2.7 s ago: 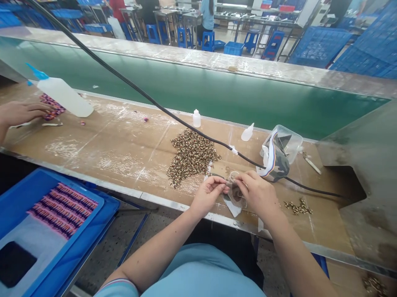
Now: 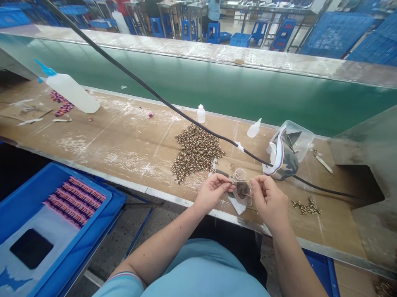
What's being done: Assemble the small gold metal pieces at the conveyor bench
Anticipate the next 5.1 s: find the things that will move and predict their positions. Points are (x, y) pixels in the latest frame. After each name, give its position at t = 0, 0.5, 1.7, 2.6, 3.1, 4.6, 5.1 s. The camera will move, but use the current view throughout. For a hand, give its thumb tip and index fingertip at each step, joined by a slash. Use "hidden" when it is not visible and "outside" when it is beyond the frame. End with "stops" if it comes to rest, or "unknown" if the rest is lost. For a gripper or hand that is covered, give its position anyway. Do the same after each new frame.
thin wooden applicator stick: (243, 181) (242, 182) (273, 204) (273, 206) (270, 205) (244, 197) (245, 201)
small gold metal piece: (232, 181) (231, 182) (233, 184) (233, 185) (233, 185) (237, 195) (242, 199)
left hand: (233, 183)/(227, 183) (233, 184)/(227, 183) (235, 186)/(228, 183) (235, 186)/(229, 184) (235, 186)/(228, 184) (239, 195)/(232, 193) (245, 202)/(239, 199)
right hand: (252, 181)/(251, 185) (251, 181)/(250, 185) (277, 209)/(272, 209) (278, 212)/(272, 210) (273, 211)/(269, 211) (249, 200)/(245, 200) (247, 203)/(244, 204)

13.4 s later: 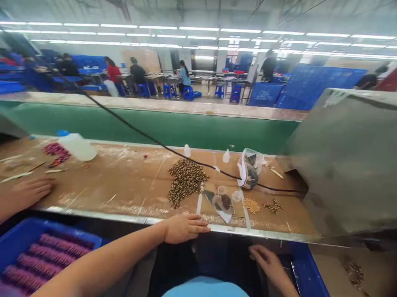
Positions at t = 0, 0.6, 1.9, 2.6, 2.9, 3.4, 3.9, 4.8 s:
thin wooden applicator stick: hidden (233, 213) (220, 195) stops
small gold metal piece: hidden hidden (211, 195) (218, 198) (220, 198) (215, 194) stops
left hand: (196, 240)/(203, 242) (194, 193)/(198, 194) (213, 194)/(211, 196) (220, 200)/(214, 198) (221, 199)/(215, 198) (215, 193)/(212, 195) stops

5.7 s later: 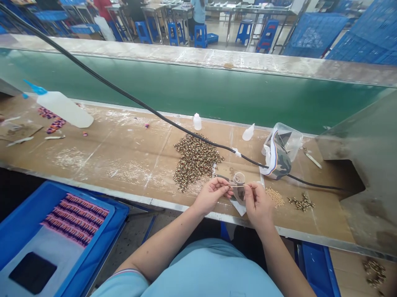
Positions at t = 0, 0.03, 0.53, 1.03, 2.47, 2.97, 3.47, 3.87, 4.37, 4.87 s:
thin wooden applicator stick: (238, 186) (237, 186) (243, 184) (270, 199) hidden hidden (235, 197) (236, 198) stops
small gold metal piece: (230, 186) (229, 186) (230, 186) (231, 187) hidden hidden (231, 194) stops
right hand: (246, 186)/(243, 189) (246, 186)/(243, 189) (251, 184)/(247, 185) (273, 202)/(270, 203) unknown

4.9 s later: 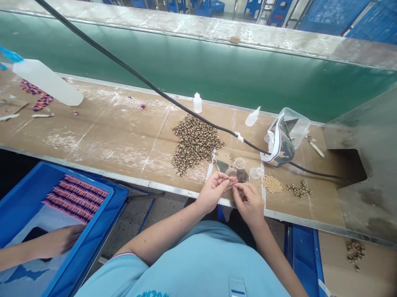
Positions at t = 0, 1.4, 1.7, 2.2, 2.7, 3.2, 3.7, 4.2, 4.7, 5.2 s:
thin wooden applicator stick: (233, 186) (234, 186) (236, 187) (236, 188) (236, 188) (236, 187) (235, 188) (237, 190) (235, 193) (255, 187)
small gold metal piece: (230, 181) (229, 182) (231, 183) (233, 186) (232, 187) (232, 187) (232, 187) (233, 188) stops
left hand: (232, 179)/(227, 179) (231, 181)/(226, 180) (234, 183)/(228, 182) (235, 188)/(231, 186) (235, 188)/(230, 186) (235, 188)/(230, 185) (236, 189)/(229, 186) (235, 188)/(230, 186) (235, 193)/(230, 192) (237, 194)/(233, 187)
right hand: (236, 188)/(233, 188) (236, 188)/(233, 188) (239, 188)/(236, 189) (238, 189)/(235, 190) (237, 191)/(233, 189) (240, 191)/(236, 189) (237, 191)/(233, 191) (238, 193)/(237, 192) (238, 197)/(234, 195) (264, 191)/(261, 193)

